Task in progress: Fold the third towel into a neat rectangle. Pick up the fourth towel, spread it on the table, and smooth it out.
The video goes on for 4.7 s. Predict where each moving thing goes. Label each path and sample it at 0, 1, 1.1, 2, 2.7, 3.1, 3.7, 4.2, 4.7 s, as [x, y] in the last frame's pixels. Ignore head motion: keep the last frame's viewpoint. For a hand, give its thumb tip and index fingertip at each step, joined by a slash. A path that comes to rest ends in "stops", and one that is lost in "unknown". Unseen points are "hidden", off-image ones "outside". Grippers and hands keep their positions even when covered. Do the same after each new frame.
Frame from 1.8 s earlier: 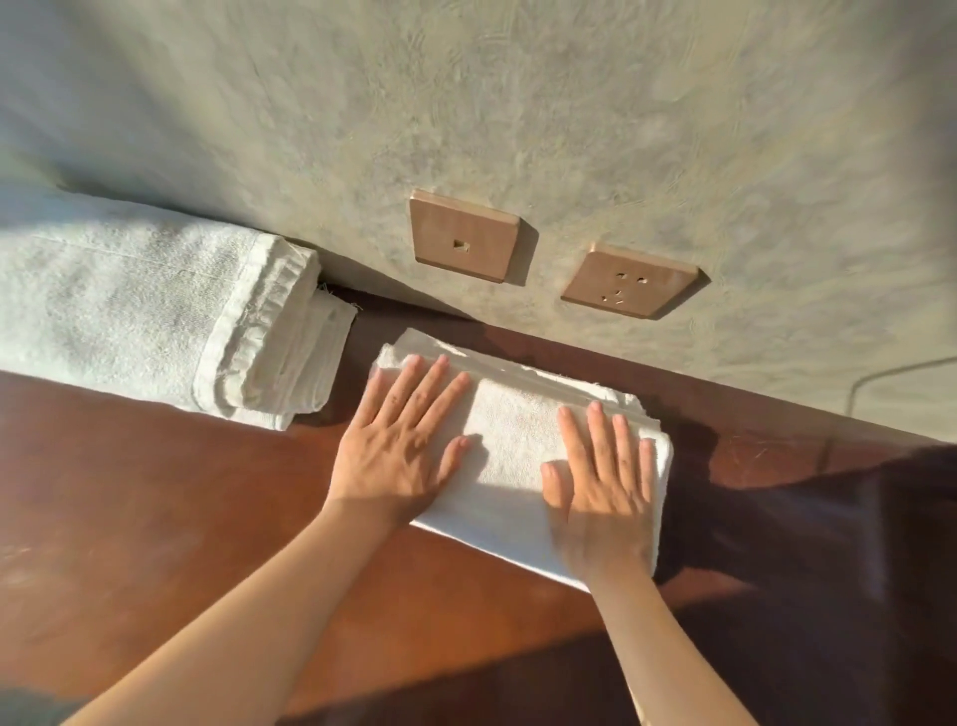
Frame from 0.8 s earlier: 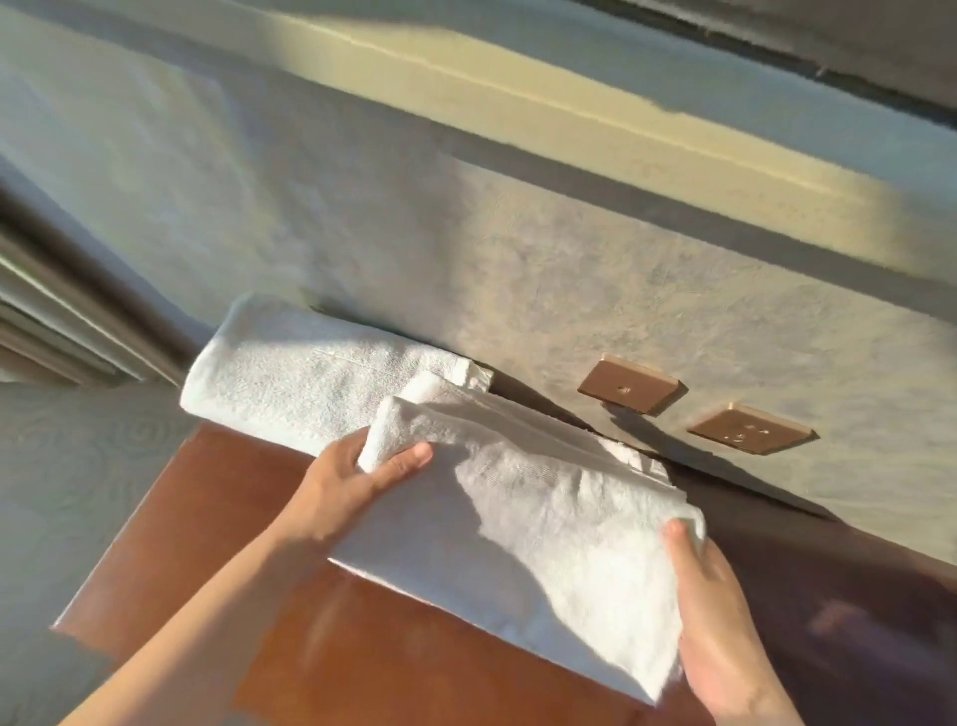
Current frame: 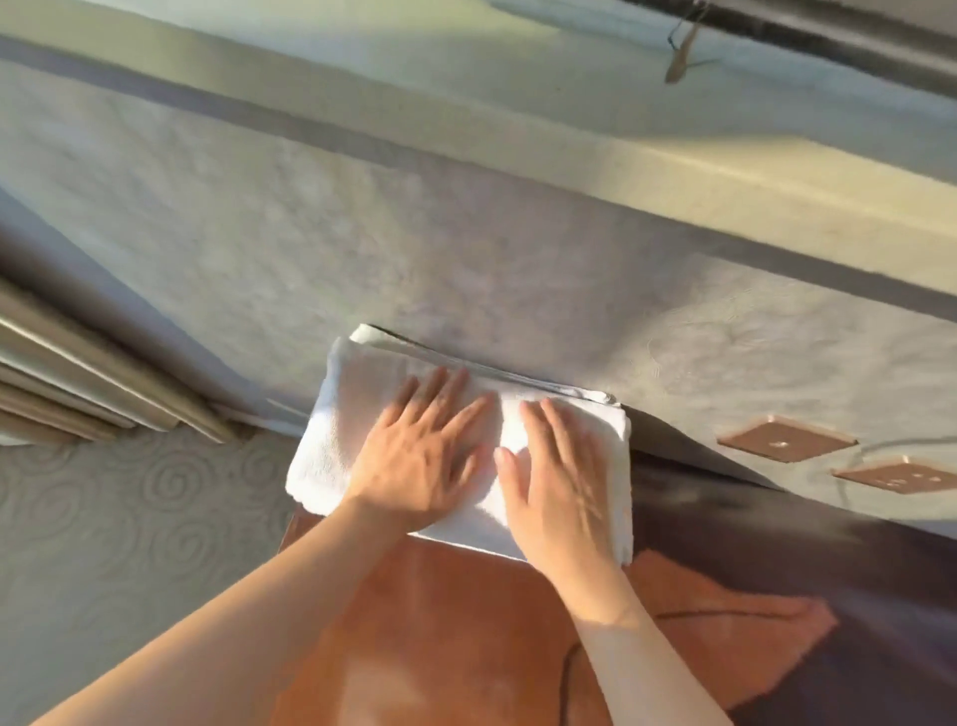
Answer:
left hand: [481, 449]/[483, 395] [595, 509]/[592, 444] [679, 557]/[662, 467] unknown
right hand: [509, 448]/[530, 408] [631, 544]/[652, 471] [740, 605]/[765, 521] unknown

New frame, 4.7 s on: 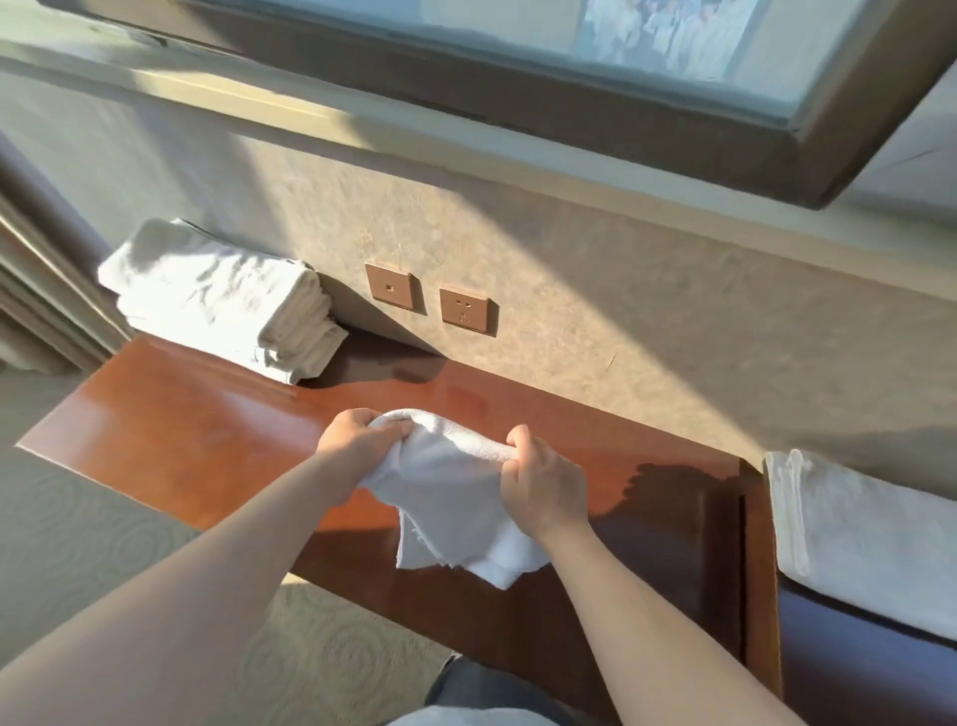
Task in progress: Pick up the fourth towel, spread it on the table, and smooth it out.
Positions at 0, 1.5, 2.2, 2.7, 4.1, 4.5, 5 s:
small frayed white towel: [453, 494] [442, 449] [445, 449] [427, 460] [439, 499] [442, 492] [436, 500]
left hand: [411, 420]/[400, 432] [386, 469]/[395, 430] [370, 451]/[387, 421] [381, 455]/[391, 426] [385, 459]/[394, 436] [413, 436]/[418, 414] [458, 450]/[454, 450]
right hand: [520, 457]/[513, 445] [425, 456]/[458, 440] [448, 454]/[472, 450] [485, 466]/[501, 454] [431, 470]/[459, 442] [440, 492]/[486, 483] [435, 504]/[481, 489]

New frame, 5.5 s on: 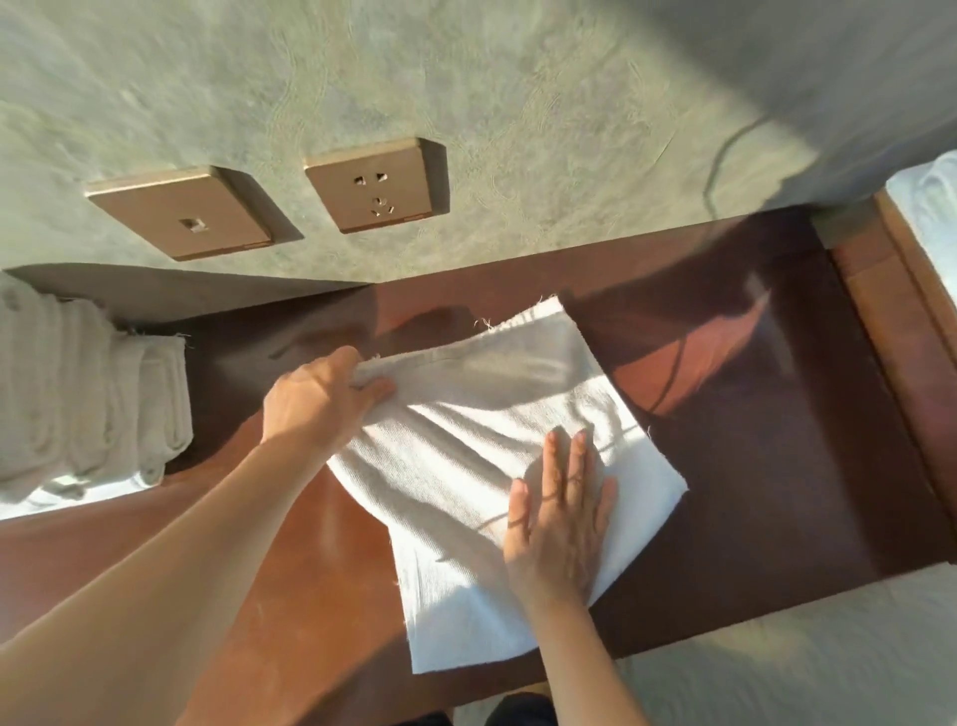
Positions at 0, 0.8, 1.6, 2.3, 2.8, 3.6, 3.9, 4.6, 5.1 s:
small frayed white towel: [501, 472] [476, 478] [474, 494] [479, 544] [471, 577] [372, 556] [413, 490] [436, 482] [458, 536]
left hand: [390, 374]/[359, 381] [412, 546]/[365, 498] [349, 632]/[340, 643] [369, 701]/[360, 723] [306, 684]/[311, 696] outside [304, 615]/[302, 625] [333, 586]/[313, 552] [286, 457]/[282, 447]
right hand: [520, 477]/[560, 431] [561, 401]/[576, 409] [562, 404]/[561, 402] [641, 543]/[639, 560] [623, 602]/[622, 570] [901, 354]/[868, 288] [594, 523]/[588, 499] [580, 503]/[587, 462] [533, 395]/[530, 338]

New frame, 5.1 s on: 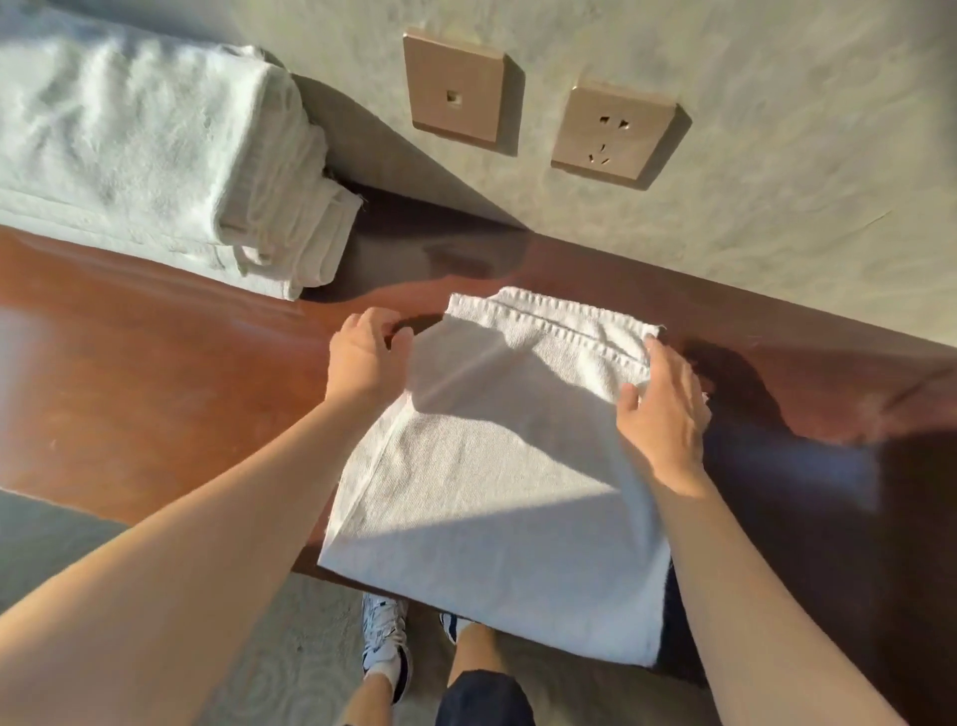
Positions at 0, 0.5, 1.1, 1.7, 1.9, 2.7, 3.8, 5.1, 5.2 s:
small frayed white towel: [508, 472] [547, 471] [547, 467] [527, 457] [524, 446] [520, 429] [521, 421] stops
left hand: [404, 330]/[400, 323] [520, 357]/[499, 327] [510, 339]/[499, 314] [434, 238]/[429, 212] [510, 363]/[510, 310] [401, 257]/[417, 267] [445, 484]/[426, 416] [445, 492]/[439, 417] [445, 494]/[439, 418]
right hand: [631, 387]/[652, 338] [648, 375]/[646, 339] [640, 389]/[659, 360] [647, 373]/[683, 386] [676, 417]/[678, 393] [706, 326]/[690, 321] [549, 403]/[580, 360] [564, 507]/[622, 468] [517, 506]/[562, 455]

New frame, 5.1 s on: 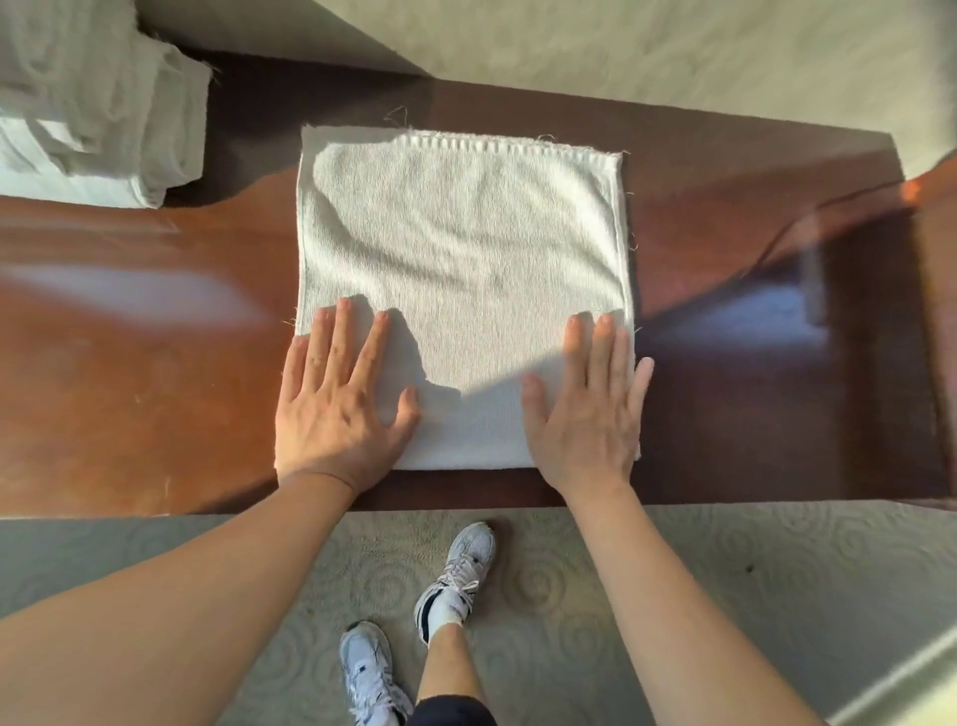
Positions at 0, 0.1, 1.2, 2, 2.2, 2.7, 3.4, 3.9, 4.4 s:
left hand: [404, 389]/[376, 309] [405, 391]/[376, 309] [370, 160]/[345, 107] [575, 309]/[614, 262] [555, 219]/[568, 162] [439, 249]/[425, 185] [373, 333]/[348, 270] [428, 406]/[423, 329] [440, 419]/[422, 395]
right hand: [535, 373]/[587, 318] [485, 384]/[522, 317] [481, 394]/[513, 323] [485, 390]/[513, 324] [488, 391]/[514, 323] [487, 393]/[509, 325] [490, 390]/[515, 322] [475, 394]/[511, 325] [516, 483]/[520, 425]

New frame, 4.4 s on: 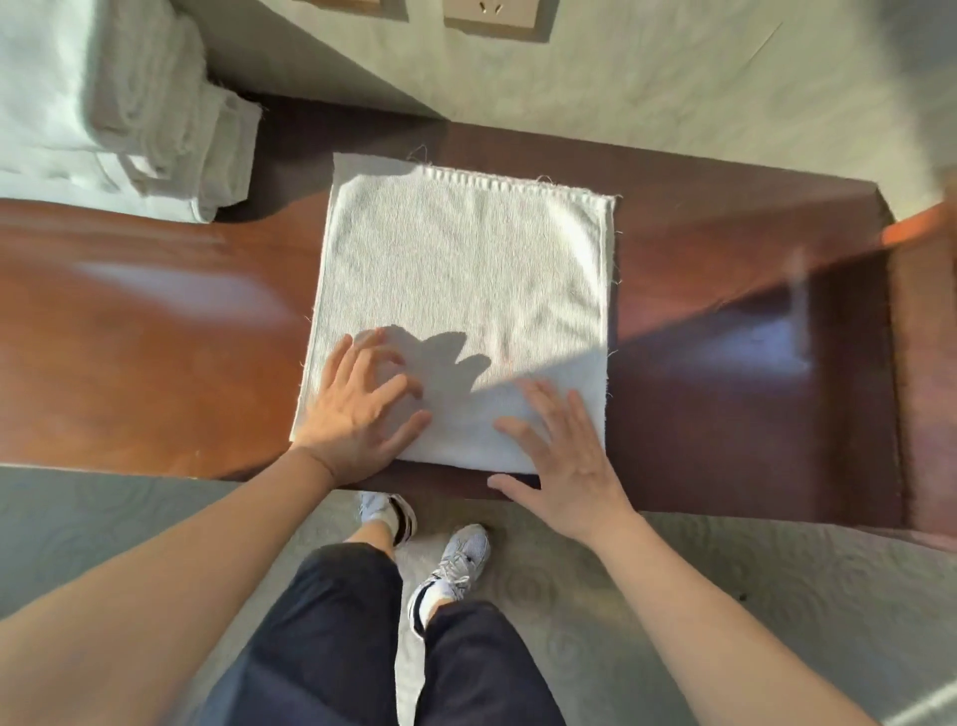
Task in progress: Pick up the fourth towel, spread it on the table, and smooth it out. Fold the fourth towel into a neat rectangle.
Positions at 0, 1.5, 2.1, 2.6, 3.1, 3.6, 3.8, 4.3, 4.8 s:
small frayed white towel: [461, 314] [480, 255] [428, 331] outside [30, 54] [59, 75] stops
left hand: [429, 415]/[416, 394] [348, 226]/[326, 193] [284, 341]/[288, 334] outside outside outside outside outside [1, 5]/outside
right hand: [492, 477]/[500, 427] [569, 231]/[608, 205] [508, 253]/[500, 281] outside [111, 4]/outside outside outside outside [198, 142]/[289, 166]

